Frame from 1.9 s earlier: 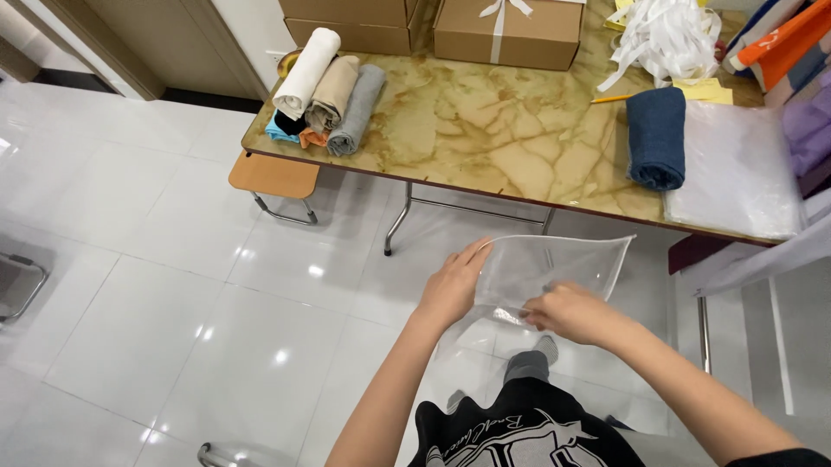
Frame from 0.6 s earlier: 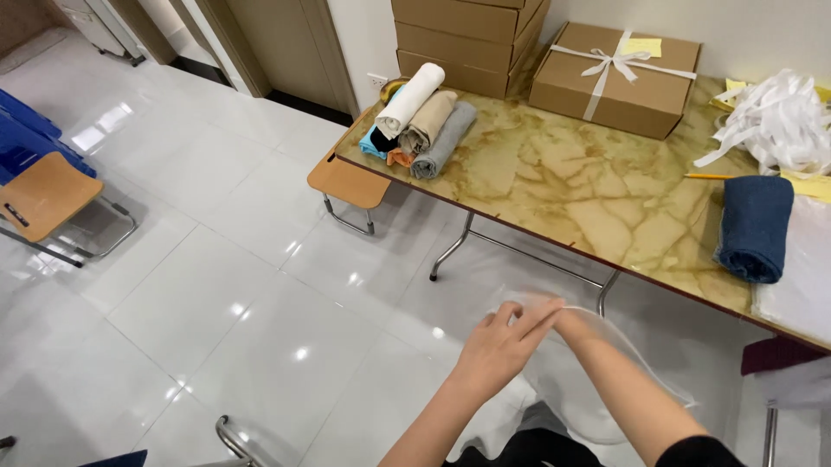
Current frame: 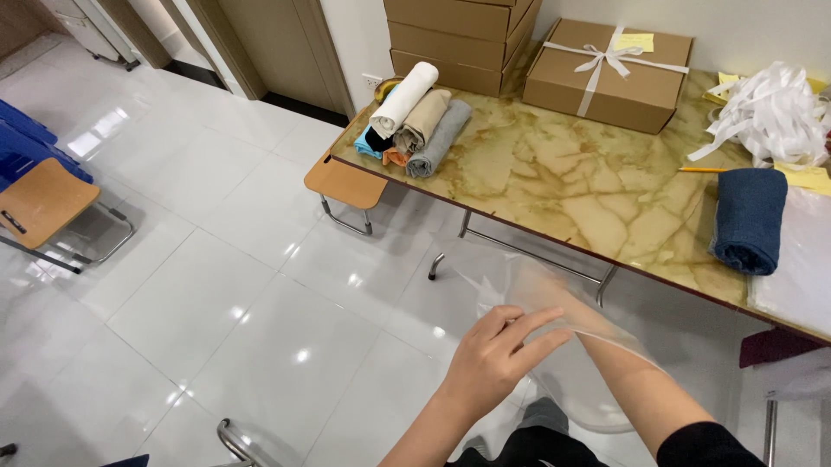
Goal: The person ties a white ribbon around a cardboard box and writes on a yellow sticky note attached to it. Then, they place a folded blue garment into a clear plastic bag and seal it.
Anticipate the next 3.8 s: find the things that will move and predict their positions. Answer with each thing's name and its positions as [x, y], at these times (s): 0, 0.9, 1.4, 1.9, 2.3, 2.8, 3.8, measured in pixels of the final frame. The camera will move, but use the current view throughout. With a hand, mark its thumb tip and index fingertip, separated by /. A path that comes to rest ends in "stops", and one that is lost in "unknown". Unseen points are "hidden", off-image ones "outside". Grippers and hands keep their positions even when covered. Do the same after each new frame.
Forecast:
clear plastic zip bag: [558, 331] [567, 151] [593, 169] [587, 177] [593, 179] [616, 156] [610, 162]
left hand: [513, 320]/[565, 329] [547, 245]/[573, 220] [605, 236]/[644, 208] [622, 234]/[644, 226] [630, 234]/[661, 217] [676, 199]/[711, 166] [647, 213]/[673, 186]
right hand: [507, 267]/[511, 268] [551, 199]/[566, 159] [606, 199]/[595, 168] [647, 248]/[637, 242] [652, 240]/[656, 216] [708, 186]/[698, 180] [732, 189]/[750, 222]

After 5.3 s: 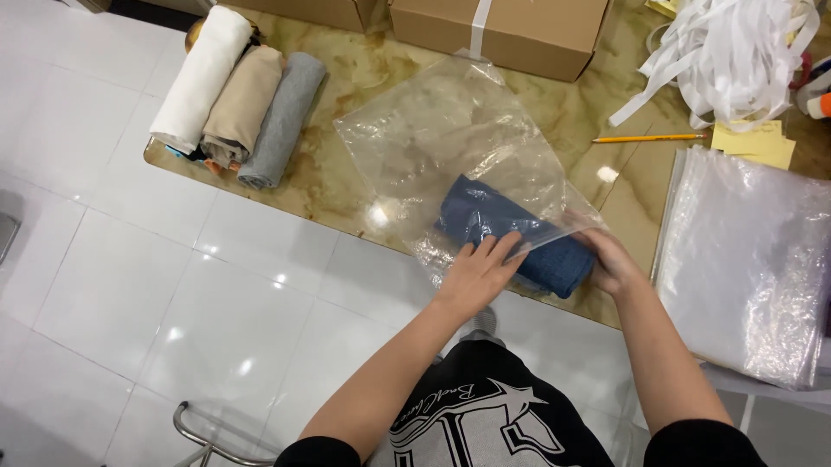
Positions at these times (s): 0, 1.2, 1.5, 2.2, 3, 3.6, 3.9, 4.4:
clear plastic zip bag: [461, 169] [477, 179] [485, 183] [493, 180] [466, 187] [440, 203] [436, 207] [429, 198]
rolled dark blue garment: [515, 236] [516, 227] [485, 202] [488, 184] [463, 193] [424, 206] [415, 204] [396, 179]
left hand: [508, 258]/[521, 251] [553, 246]/[537, 255] [521, 209]/[515, 220] [457, 278]/[452, 268] [435, 285]/[443, 297] [396, 296]/[401, 307] [397, 302]/[400, 316] [375, 280]/[382, 290]
right hand: [570, 219]/[566, 212] [604, 224]/[606, 231] [611, 236]/[613, 244] [513, 248]/[498, 207] [473, 239]/[466, 199] [435, 256]/[427, 214] [423, 237]/[417, 202] [411, 220]/[403, 179]

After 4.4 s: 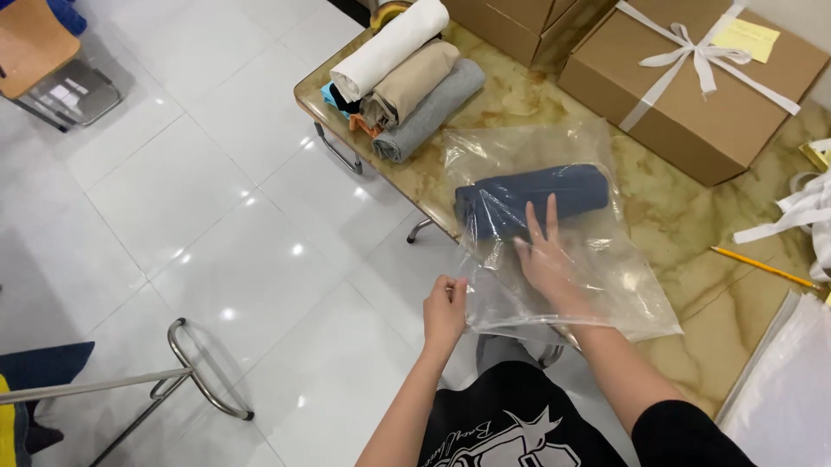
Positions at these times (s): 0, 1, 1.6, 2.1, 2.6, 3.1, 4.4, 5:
rolled dark blue garment: [531, 200] [534, 150] [530, 158] stops
left hand: [463, 283]/[463, 295] [468, 300]/[462, 312] [452, 288]/[447, 292] [490, 210]/[478, 190] [532, 162]/[527, 133] [513, 216]/[517, 187] [491, 246]/[451, 205] [483, 277]/[465, 245]
right hand: [517, 243]/[527, 204] [524, 234]/[537, 197] [552, 360]/[558, 317] [608, 223]/[603, 201] [558, 150]/[569, 126] [563, 194]/[585, 164] [595, 242]/[613, 219] [568, 294]/[577, 275]

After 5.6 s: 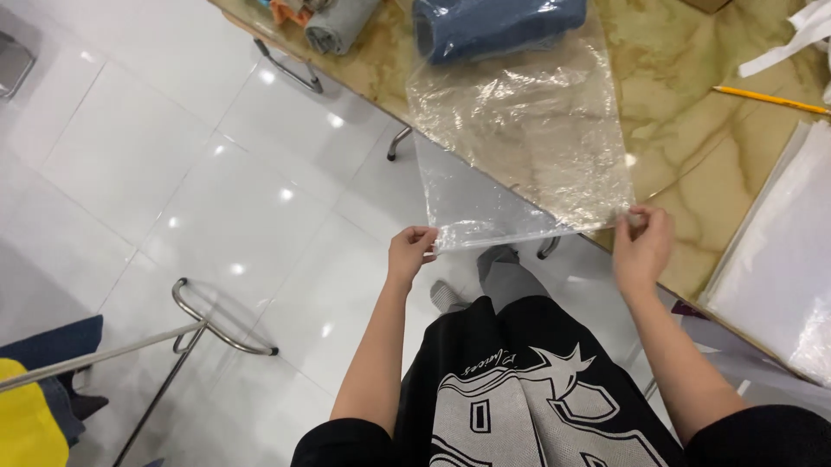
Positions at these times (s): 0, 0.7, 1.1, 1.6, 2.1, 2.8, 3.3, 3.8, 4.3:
clear plastic zip bag: [517, 117] [525, 119] [526, 117] [523, 116] [506, 112] [507, 119] [507, 64] outside [499, 62]
rolled dark blue garment: [500, 23] [500, 23] [500, 23] [500, 23] [500, 23] [500, 23] [500, 23] outside [505, 34]
left hand: [436, 231]/[434, 233] [447, 235]/[450, 247] [448, 234]/[451, 247] [451, 234]/[449, 251] [414, 232]/[410, 248] [402, 106]/[401, 114] [390, 29]/[398, 49] outside [392, 44]/[390, 78]
right hand: [622, 218]/[634, 214] [449, 236]/[444, 259] [462, 232]/[459, 250] [467, 233]/[464, 249] [616, 223]/[607, 232] [598, 104]/[598, 108] [611, 41]/[608, 60] outside [586, 115]/[590, 125]

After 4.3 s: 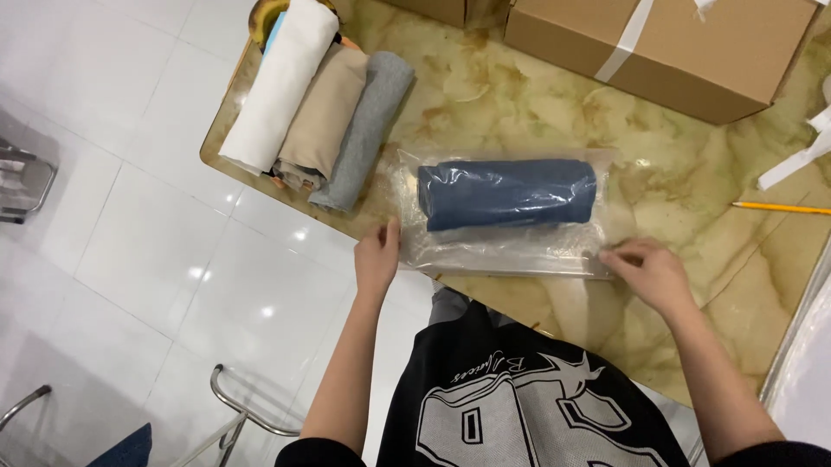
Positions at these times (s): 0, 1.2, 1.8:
rolled dark blue garment: [506, 193] [503, 217] [510, 207]
left hand: [394, 220]/[396, 244] [440, 194]/[418, 182] [452, 174]/[445, 172]
right hand: [601, 256]/[607, 257] [572, 232]/[605, 222] [590, 203]/[620, 197]

